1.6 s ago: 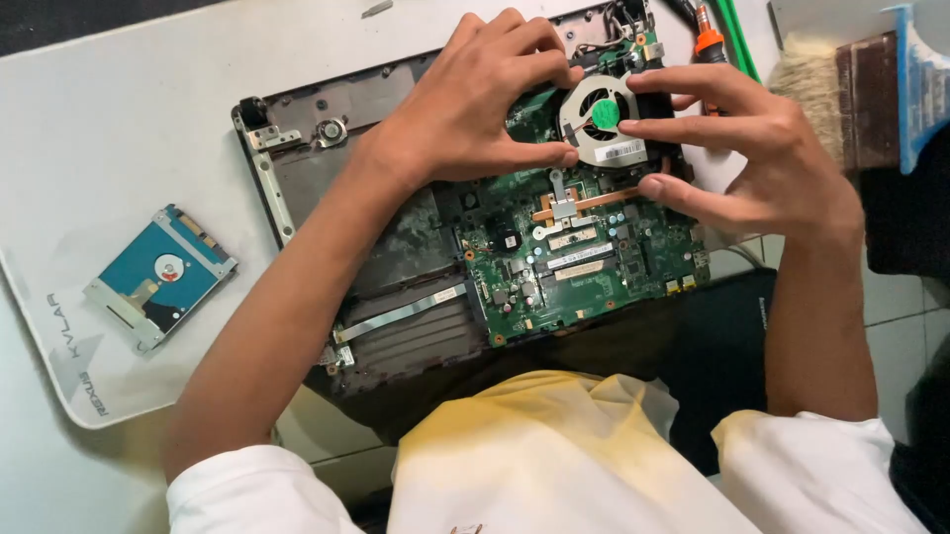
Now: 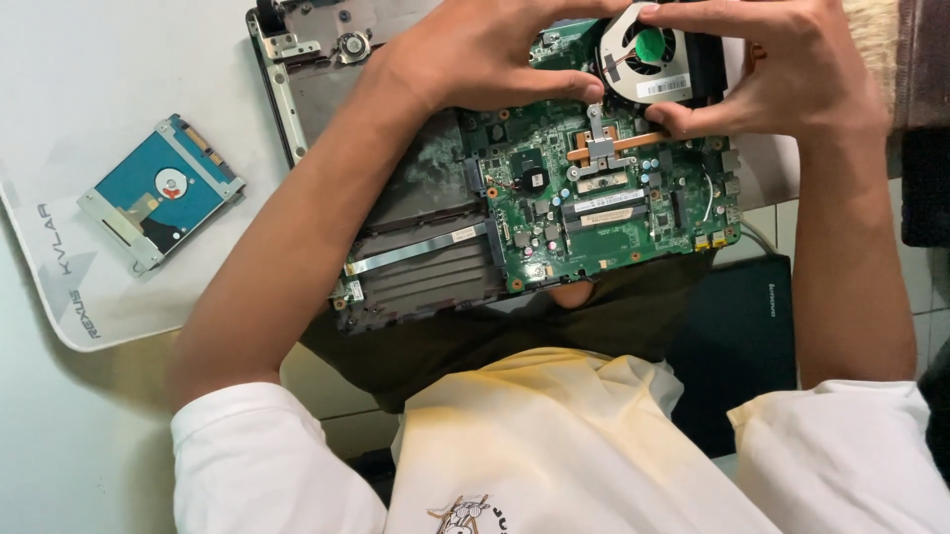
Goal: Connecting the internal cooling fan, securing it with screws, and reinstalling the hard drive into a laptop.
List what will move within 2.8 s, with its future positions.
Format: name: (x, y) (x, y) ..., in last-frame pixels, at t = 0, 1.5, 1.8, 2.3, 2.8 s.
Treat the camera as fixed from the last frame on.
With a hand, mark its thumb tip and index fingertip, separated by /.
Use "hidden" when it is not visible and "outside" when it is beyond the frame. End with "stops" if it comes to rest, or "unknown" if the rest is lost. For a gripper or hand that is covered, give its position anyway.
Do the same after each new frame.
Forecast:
left hand: (597, 97)/(624, 3) (589, 60)/(603, 22) (589, 91)/(599, 77) (574, 99)/(581, 89) (549, 50)/(599, 45)
right hand: (660, 112)/(654, 12) (737, 80)/(693, 7) (827, 43)/outside (805, 31)/outside (766, 18)/outside

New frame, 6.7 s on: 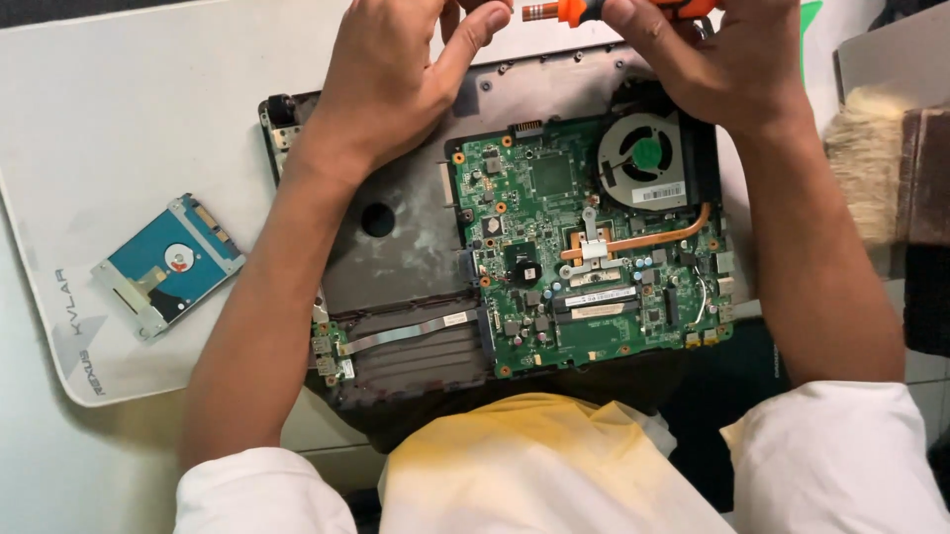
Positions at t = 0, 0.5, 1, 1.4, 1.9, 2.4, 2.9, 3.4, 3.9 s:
orange and black screwdriver: hidden hidden hidden (620, 10) (632, 15) (696, 6) outside outside outside
left hand: (504, 15)/(470, 18) (507, 25)/(489, 46) (505, 18)/(517, 12) (517, 25)/(516, 24) (530, 45)/(509, 23) outside (488, 12)/(453, 16) outside/(458, 7) outside/(445, 30)

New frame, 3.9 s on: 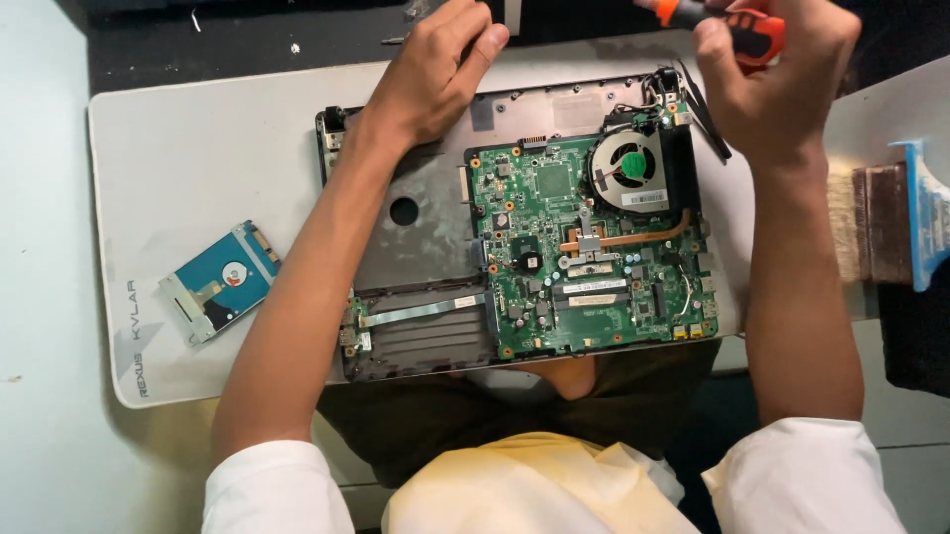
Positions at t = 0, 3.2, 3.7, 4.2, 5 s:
orange and black screwdriver: (710, 19) hidden hidden (824, 158) (822, 179)
tiny dark screw: hidden (524, 71) (616, 127) (699, 178) (706, 189)
left hand: (500, 31)/(475, 60) (518, 80)/(524, 67) (516, 68)/(516, 67) (614, 195)/(630, 141) (612, 203)/(663, 185)

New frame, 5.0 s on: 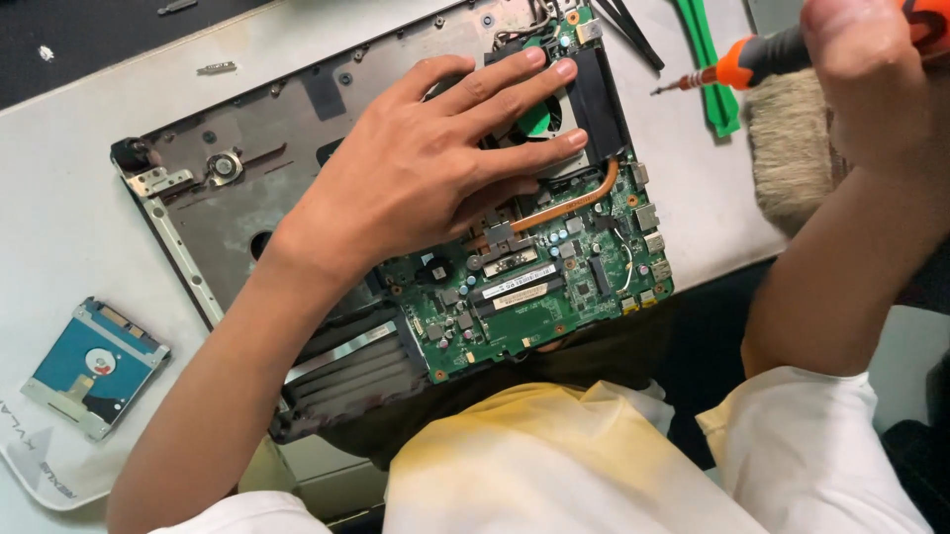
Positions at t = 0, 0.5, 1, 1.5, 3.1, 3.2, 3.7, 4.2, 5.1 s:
orange and black screwdriver: (794, 49) (789, 82) (756, 89) (710, 114) hidden (683, 90) (691, 94) (689, 74) (689, 84)
tiny dark screw: (655, 92) (640, 152) hidden hidden hidden hidden hidden hidden hidden
left hand: (523, 173)/(578, 141) (500, 152)/(580, 129) (513, 158)/(584, 128) (532, 161)/(592, 130) (670, 144)/(683, 90) (664, 160)/(667, 97) (678, 151)/(672, 106) (666, 140)/(675, 97) (679, 153)/(678, 118)
right hand: (823, 26)/(813, 4) (742, 65)/(769, 59) (704, 74)/(729, 69) (686, 125)/(699, 74) unknown

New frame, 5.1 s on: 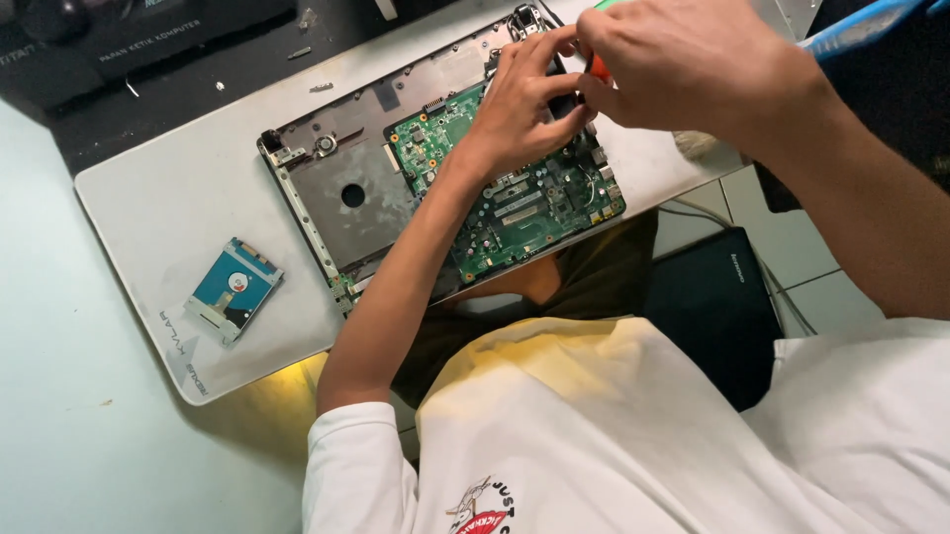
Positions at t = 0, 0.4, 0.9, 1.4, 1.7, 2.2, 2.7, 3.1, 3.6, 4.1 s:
orange and black screwdriver: (597, 68) (593, 72) (592, 80) (591, 86) (585, 89) (565, 110) (542, 107) (529, 114) (510, 110) (490, 105)
left hand: (600, 110)/(600, 93) (600, 109)/(599, 89) (591, 120)/(597, 81) (537, 96)/(571, 64) (538, 74)/(563, 48) (473, 171)/(473, 149) (481, 183)/(487, 147) (480, 181)/(489, 148) (465, 173)/(483, 139) (465, 158)/(463, 123)
right hand: (586, 77)/(602, 39) (583, 86)/(601, 48) (571, 92)/(600, 70) (592, 98)/(599, 74) (582, 96)/(596, 78) (554, 125)/(560, 96) (535, 126)/(539, 91) (518, 131)/(529, 104) (489, 145)/(489, 139) (461, 119)/(518, 97)

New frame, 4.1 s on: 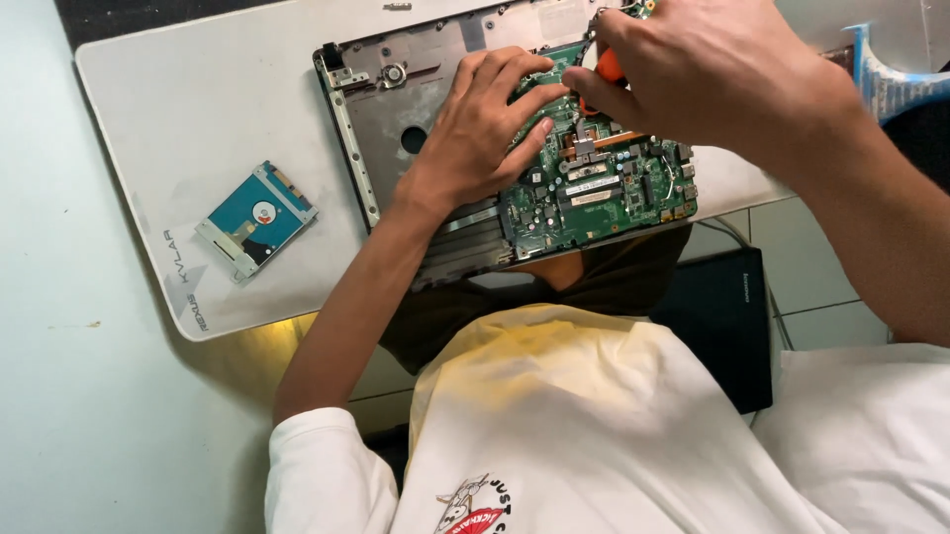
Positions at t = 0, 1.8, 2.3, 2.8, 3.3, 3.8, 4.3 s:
orange and black screwdriver: (606, 71) hidden (592, 98) (593, 66) (587, 83) (592, 88) (632, 50)
left hand: (552, 125)/(560, 85) (597, 110)/(601, 96) (610, 121)/(602, 72) (600, 114)/(603, 78) (558, 109)/(590, 59) (552, 102)/(581, 77) (558, 139)/(559, 123)

